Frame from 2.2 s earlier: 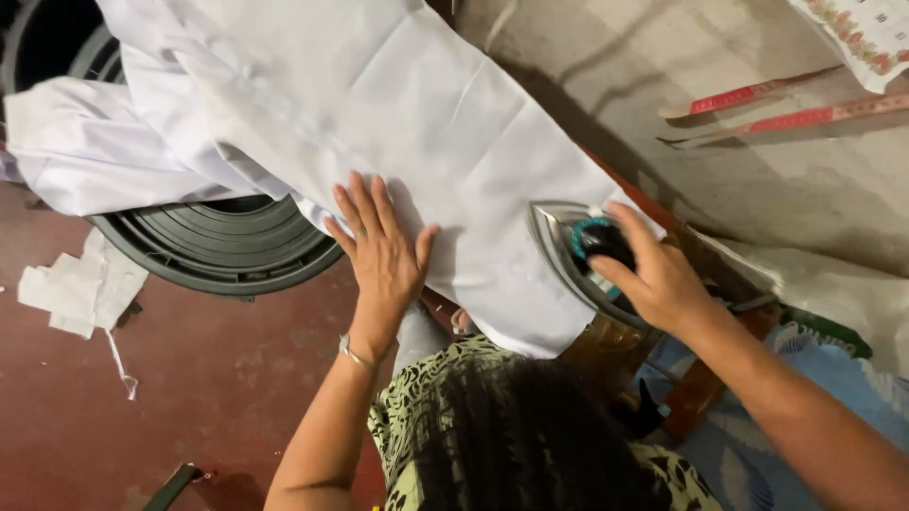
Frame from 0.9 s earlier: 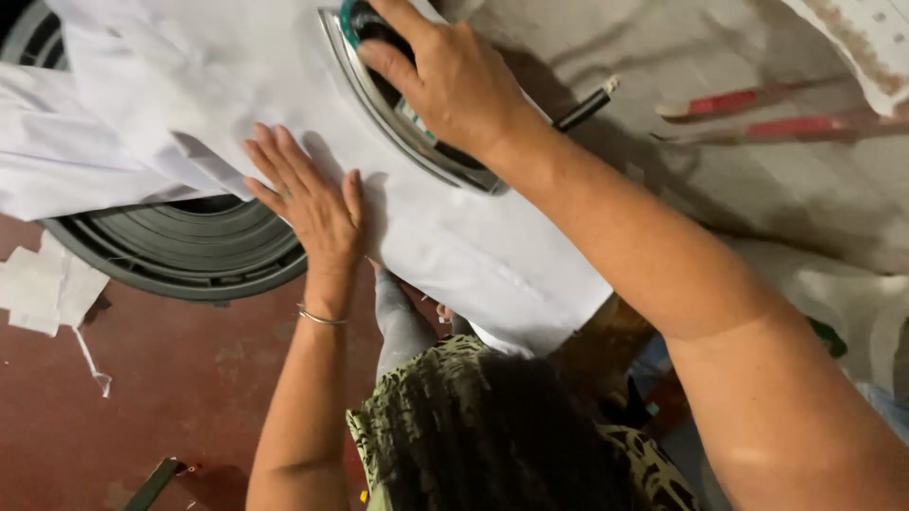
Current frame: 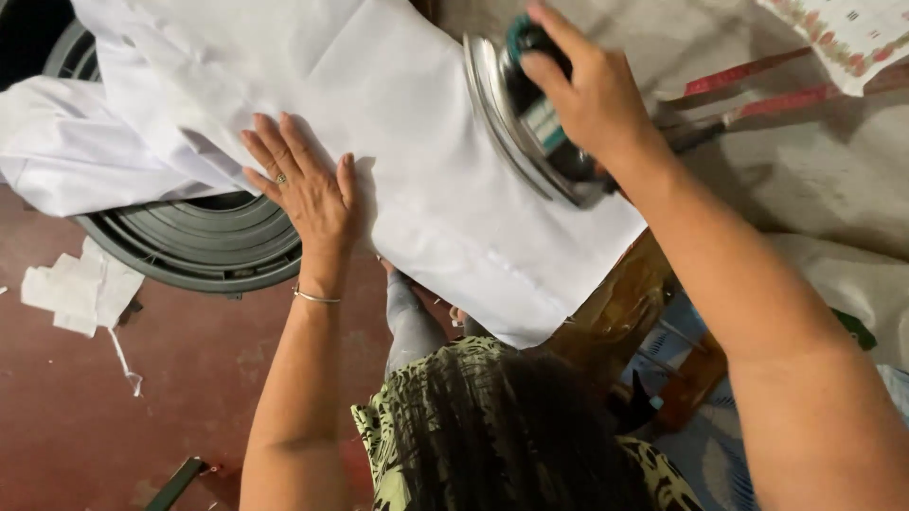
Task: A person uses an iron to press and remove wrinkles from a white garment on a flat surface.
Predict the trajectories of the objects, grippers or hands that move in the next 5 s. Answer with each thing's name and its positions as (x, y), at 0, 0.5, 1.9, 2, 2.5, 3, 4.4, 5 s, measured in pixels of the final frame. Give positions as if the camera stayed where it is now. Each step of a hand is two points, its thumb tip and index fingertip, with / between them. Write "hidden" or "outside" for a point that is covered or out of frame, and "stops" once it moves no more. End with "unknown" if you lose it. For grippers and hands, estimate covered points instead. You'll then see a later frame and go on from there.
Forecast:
black and teal clothes iron: (537, 121) (677, 245) (461, 33) (466, 59) (541, 212) (409, 133) (567, 279) (507, 123)
white garment: (398, 142) (398, 142) (398, 142) (398, 142) (398, 142) (398, 142) (434, 168) (426, 144)
left hand: (348, 154)/(277, 118) (357, 160)/(282, 126) (358, 159)/(284, 125) (359, 162)/(285, 128) (367, 160)/(293, 126) (348, 156)/(286, 125) (532, 348)/(554, 334) (418, 216)/(350, 161)
right hand: (531, 57)/(530, 8) (675, 219)/(682, 171) outside outside (548, 197)/(541, 150) (401, 111)/(393, 60) (557, 261)/(547, 213) (498, 52)/(515, 4)

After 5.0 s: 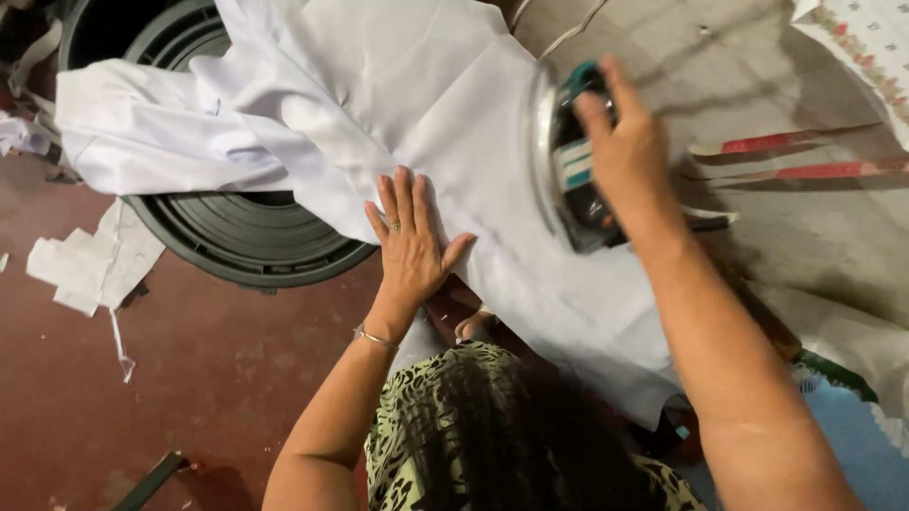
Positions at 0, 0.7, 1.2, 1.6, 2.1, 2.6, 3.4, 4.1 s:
black and teal clothes iron: (579, 162) (598, 130) (605, 291) (452, 243) (405, 191) (375, 161) (376, 161) (468, 201)
white garment: (476, 177) (476, 177) (476, 177) (476, 177) (439, 102) (422, 86) (418, 84) (420, 99)
left hand: (474, 236)/(420, 178) (464, 241)/(404, 179) (447, 224)/(405, 177) (385, 196)/(369, 153) (285, 51)/(273, 70) (273, 50)/(266, 72) (264, 43)/(257, 69) (298, 47)/(273, 27)
right hand: (584, 100)/(603, 59) (611, 61)/(626, 24) (605, 279)/(608, 227) (438, 238)/(437, 185) (402, 189)/(398, 134) (376, 165)/(369, 109) (376, 164)/(369, 106) (474, 200)/(478, 146)

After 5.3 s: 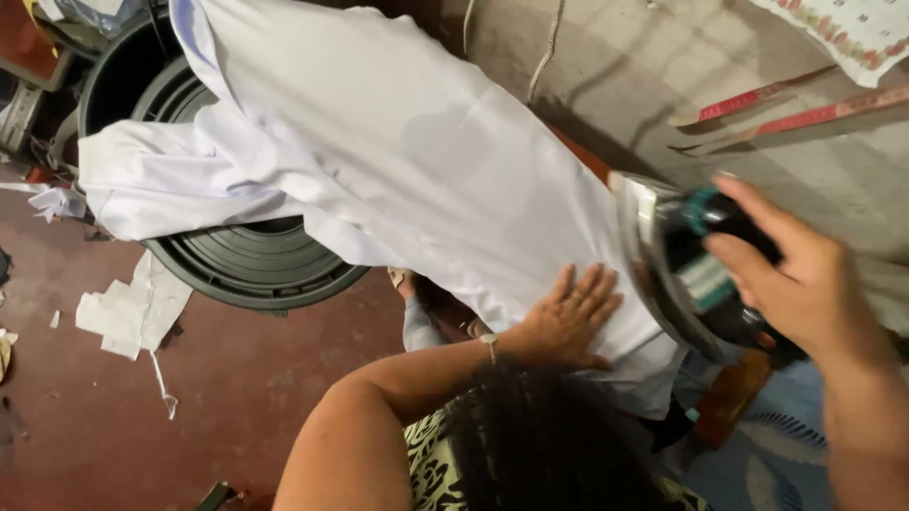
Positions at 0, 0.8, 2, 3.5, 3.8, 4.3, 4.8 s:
black and teal clothes iron: (696, 273) (293, 90) (284, 162) (434, 217) (557, 271) (880, 409) (793, 360)
white garment: (433, 185) (348, 238) (348, 238) (450, 159) (421, 150) (470, 194) (497, 209)
left hand: (609, 364)/(619, 291) (320, 181)/(335, 174) (308, 226)/(331, 218) (229, 6)/(241, 10) (178, 3)/(179, 19) (379, 164)/(372, 123) (441, 223)/(422, 170)
right hand: (714, 242)/(717, 180) (370, 85)/(372, 39) (400, 144)/(391, 98) (545, 218)/(558, 173) (630, 258)/(649, 215) (840, 346)/(841, 356) (785, 316)/(774, 327)

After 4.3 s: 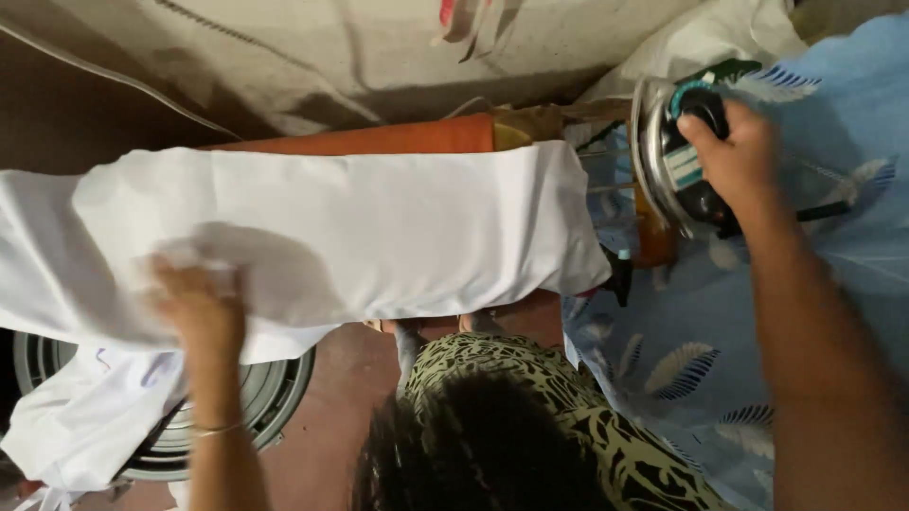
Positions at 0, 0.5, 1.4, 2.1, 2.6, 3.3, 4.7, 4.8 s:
black and teal clothes iron: (682, 162) (634, 166) (633, 173) (633, 173) (633, 173) hidden hidden hidden
white garment: (313, 238) (340, 232) (344, 240) (338, 243) (444, 249) (378, 258) (357, 362) (362, 363)
left hand: (229, 272)/(185, 250) (314, 277)/(263, 250) (247, 266)/(179, 262) (254, 268)/(192, 256) (176, 296)/(129, 289) (117, 315)/(110, 341) (286, 497)/(294, 499) (294, 500)/(300, 503)
right hand: (682, 120)/(692, 125) (644, 126)/(646, 140) (565, 221)/(572, 223) (631, 199)/(626, 193) (696, 197)/(696, 174) (465, 205)/(474, 196) (379, 310)/(321, 332) (375, 321)/(313, 345)

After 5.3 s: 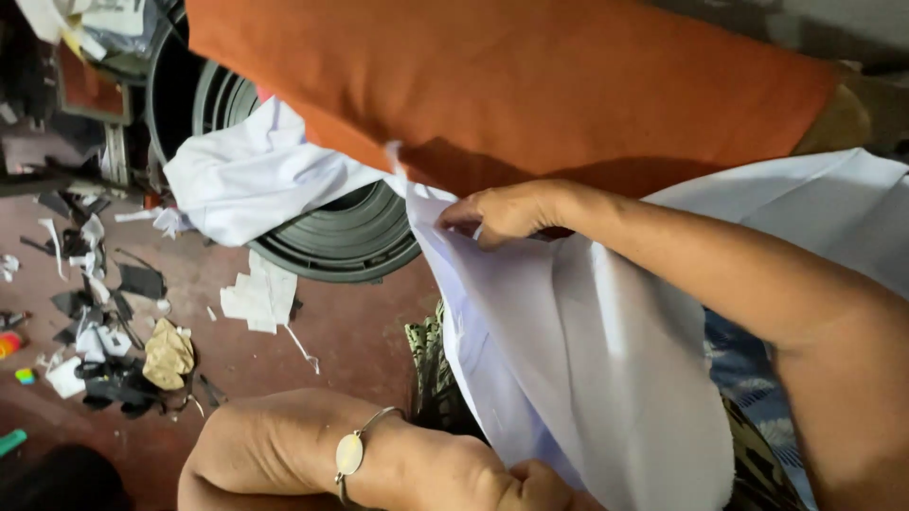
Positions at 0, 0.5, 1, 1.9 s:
white garment: (625, 319) (604, 299) (593, 150) (613, 129)
left hand: (512, 494)/(505, 492) (408, 370)/(414, 379) outside outside
right hand: (489, 241)/(445, 238) (613, 231)/(593, 212) (675, 181)/(708, 102) (426, 151)/(417, 85)

